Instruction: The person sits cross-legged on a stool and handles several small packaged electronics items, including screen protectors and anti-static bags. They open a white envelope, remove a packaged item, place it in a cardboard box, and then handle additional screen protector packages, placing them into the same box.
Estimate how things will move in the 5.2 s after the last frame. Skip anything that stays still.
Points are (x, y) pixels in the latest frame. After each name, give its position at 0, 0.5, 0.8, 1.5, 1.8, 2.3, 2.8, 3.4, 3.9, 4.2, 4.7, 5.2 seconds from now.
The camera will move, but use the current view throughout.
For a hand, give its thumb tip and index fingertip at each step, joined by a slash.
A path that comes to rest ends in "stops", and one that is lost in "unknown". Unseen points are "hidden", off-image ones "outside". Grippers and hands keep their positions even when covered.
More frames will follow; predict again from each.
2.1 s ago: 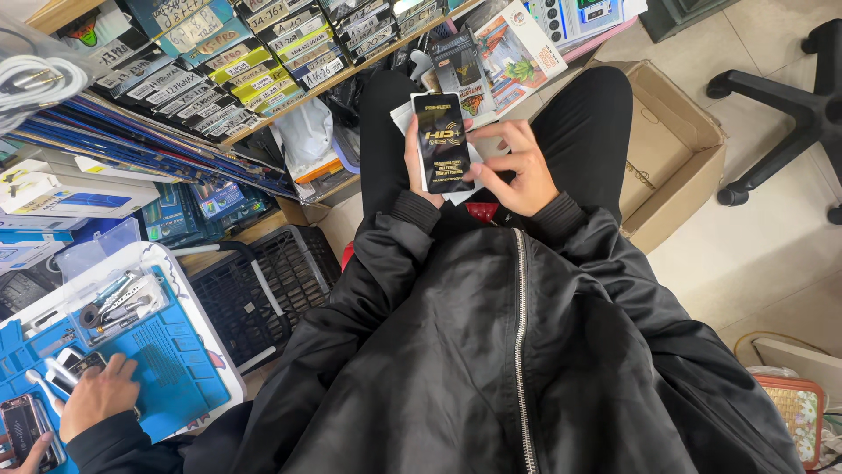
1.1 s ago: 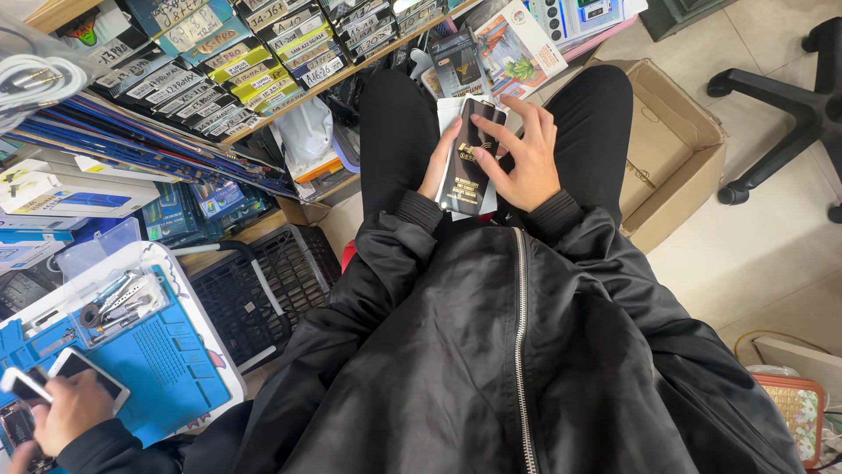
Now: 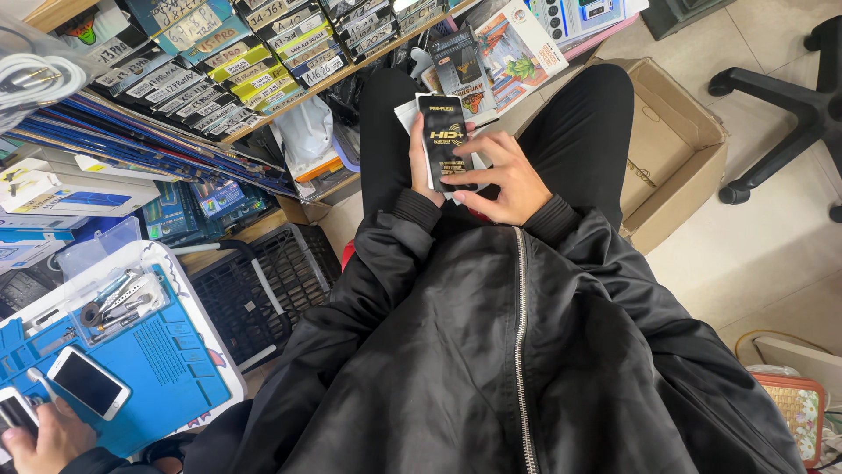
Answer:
black HD+ screen protector: (446, 142) (458, 146) (457, 146) (464, 145) (469, 145) (465, 134) (478, 99) (480, 101) (486, 117) (488, 87) (491, 107) (499, 113)
stack of white envelopes: (413, 129) (429, 126) (427, 126) (434, 126) (439, 125) (435, 117) (443, 76) (446, 81) (450, 93) (451, 71) (453, 76) (463, 82)
left hand: (420, 112)/(460, 115) (437, 106)/(479, 114) (434, 106)/(475, 114) (442, 109)/(482, 125) (444, 113)/(483, 123) (441, 110)/(484, 116) (447, 64)/(511, 69) (452, 69)/(510, 76) (458, 84)/(514, 94) (458, 69)/(508, 77) (462, 65)/(515, 79) (474, 74)/(528, 86)
right hand: (454, 195)/(445, 184) (469, 155)/(466, 146) (463, 167)/(458, 159) (466, 170)/(460, 160) (469, 163)/(464, 151) (474, 155)/(466, 144) (501, 130)/(482, 123) (495, 115)/(479, 113) (500, 131)/(482, 118) (502, 84)/(483, 82) (507, 119)/(489, 105) (511, 122)/(496, 108)

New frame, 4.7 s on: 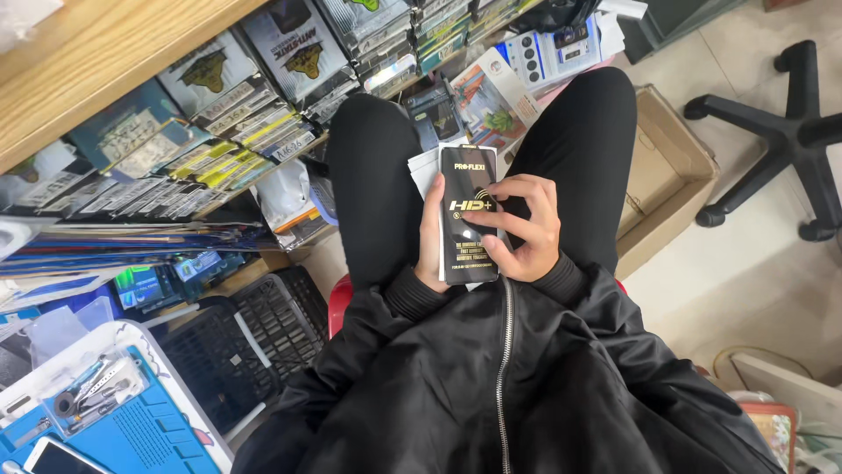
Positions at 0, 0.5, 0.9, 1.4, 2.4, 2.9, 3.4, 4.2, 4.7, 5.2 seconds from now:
black HD+ screen protector: (470, 215) (478, 216) (463, 208) (455, 206) (464, 212) (463, 215) (472, 223) (450, 206) (447, 210) (458, 215)
stack of white envelopes: (430, 176) (441, 176) (428, 172) (424, 171) (435, 170) (434, 174) (452, 180) (414, 175) (411, 177) (428, 179)
left hand: (438, 167)/(493, 179) (451, 170)/(506, 176) (437, 167)/(489, 171) (430, 167)/(479, 169) (440, 167)/(481, 164) (443, 165)/(487, 166) (464, 181)/(498, 172) (421, 169)/(468, 171) (421, 172)/(472, 176) (437, 176)/(478, 174)
right hand: (486, 239)/(468, 215) (490, 241)/(474, 218) (472, 226)/(457, 208) (463, 231)/(450, 199) (467, 221)/(458, 187) (474, 222)/(465, 186) (481, 213)/(478, 169) (464, 251)/(446, 237) (473, 236)/(453, 225) (497, 207)/(485, 174)

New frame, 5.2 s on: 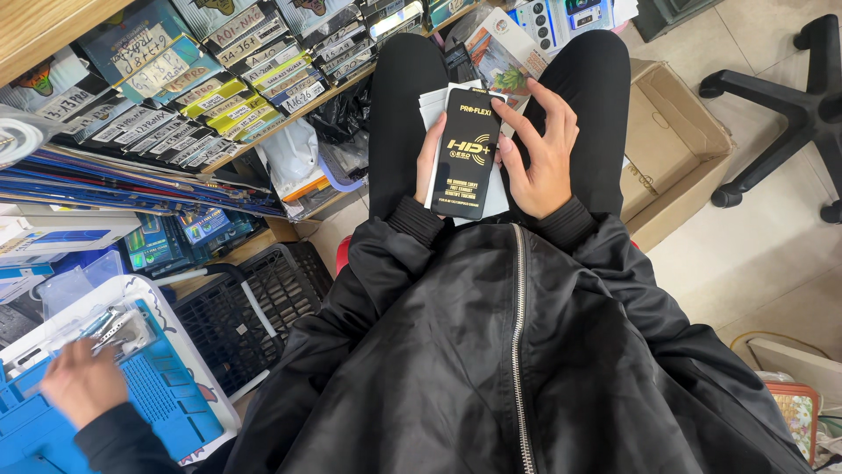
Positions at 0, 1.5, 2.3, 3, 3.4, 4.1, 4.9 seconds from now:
black HD+ screen protector: (467, 153) (482, 153) (452, 132) (479, 147) (464, 137) (473, 142) (460, 134)
stack of white envelopes: (437, 118) (460, 121) (419, 124) (454, 116) (432, 116) (442, 114) (427, 114)
left hand: (446, 115)/(488, 115) (473, 121)/(504, 116) (422, 109)/(471, 108) (466, 119)/(500, 121) (440, 110)/(482, 110) (453, 113)/(487, 109) (434, 107)/(482, 114)
right hand: (506, 136)/(495, 105) (492, 155)/(486, 103) (462, 202)/(443, 187) (507, 128)/(498, 106) (478, 160)/(463, 150) (500, 134)/(496, 103) (481, 165)/(465, 157)

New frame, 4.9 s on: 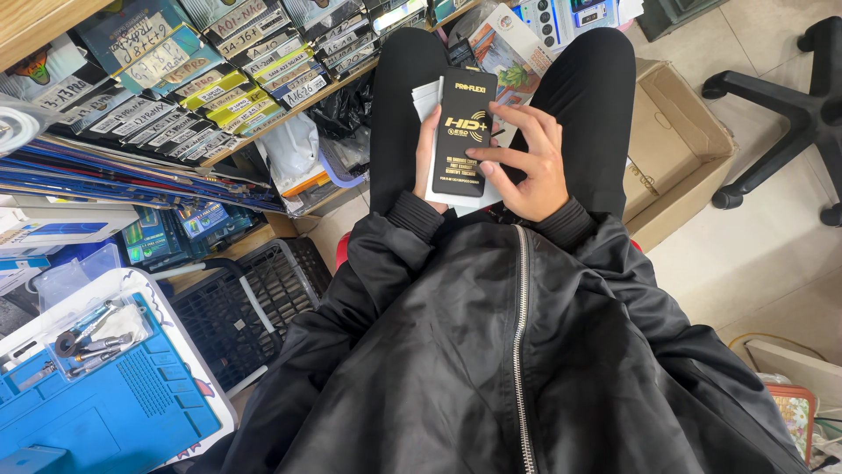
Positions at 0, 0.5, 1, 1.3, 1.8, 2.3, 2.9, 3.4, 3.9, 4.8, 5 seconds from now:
black HD+ screen protector: (463, 132) (474, 139) (473, 135) (479, 135) (478, 139) (484, 144) (562, 102) (619, 67) (611, 70) (624, 68) (608, 72)
stack of white envelopes: (430, 111) (446, 107) (441, 111) (449, 106) (450, 109) (457, 112) (477, 154) (494, 152) stops
left hand: (438, 103)/(485, 112) (454, 102)/(497, 106) (449, 107)/(488, 96) (462, 109)/(499, 109) (460, 105)/(501, 112) (467, 115)/(505, 124) (489, 142)/(492, 131) (502, 149)/(494, 123) stops
right hand: (484, 163)/(468, 154) (493, 149)/(488, 115) (487, 138)/(486, 109) (512, 129)/(500, 95) (490, 148)/(484, 106) (497, 123)/(545, 69) (600, 83)/(606, 86) (670, 75)/(673, 89) (661, 77)/(664, 93) (674, 78)/(680, 91) (657, 78)/(663, 89)

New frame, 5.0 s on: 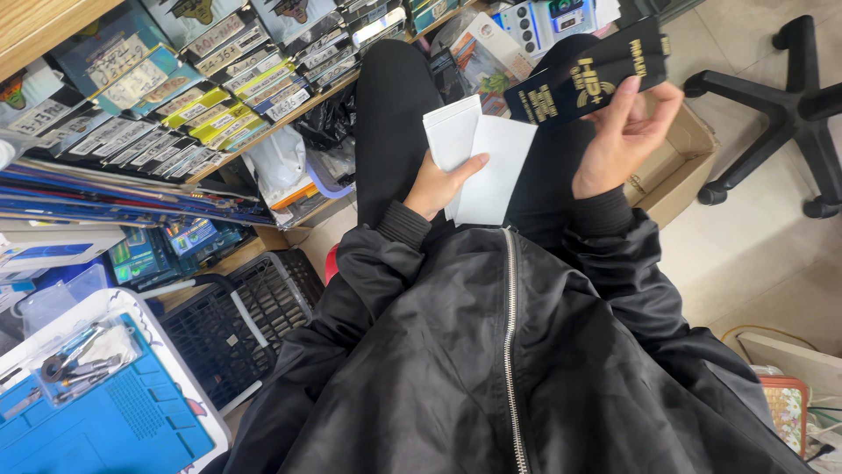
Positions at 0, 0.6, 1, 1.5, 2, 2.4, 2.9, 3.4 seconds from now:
black HD+ screen protector: (587, 79) (581, 85) (590, 80) (596, 81) (589, 86) (566, 112) (529, 125) (544, 118)
stack of white envelopes: (478, 159) (472, 162) (476, 160) (470, 154) (450, 142) (462, 155) (469, 155) (476, 148)
left hand: (486, 157)/(479, 132) (489, 161)/(485, 143) (490, 156)/(483, 134) (481, 147)/(471, 124) (450, 127)/(446, 114) (469, 148)/(465, 129) (497, 140)/(469, 113) (447, 122)/(419, 87)
right hand: (634, 83)/(641, 94) (627, 85)/(632, 101) (634, 84)/(638, 97) (645, 85)/(652, 95) (637, 84)/(640, 100) (609, 88)/(603, 87) (501, 131)/(506, 127) (520, 116)/(528, 125)

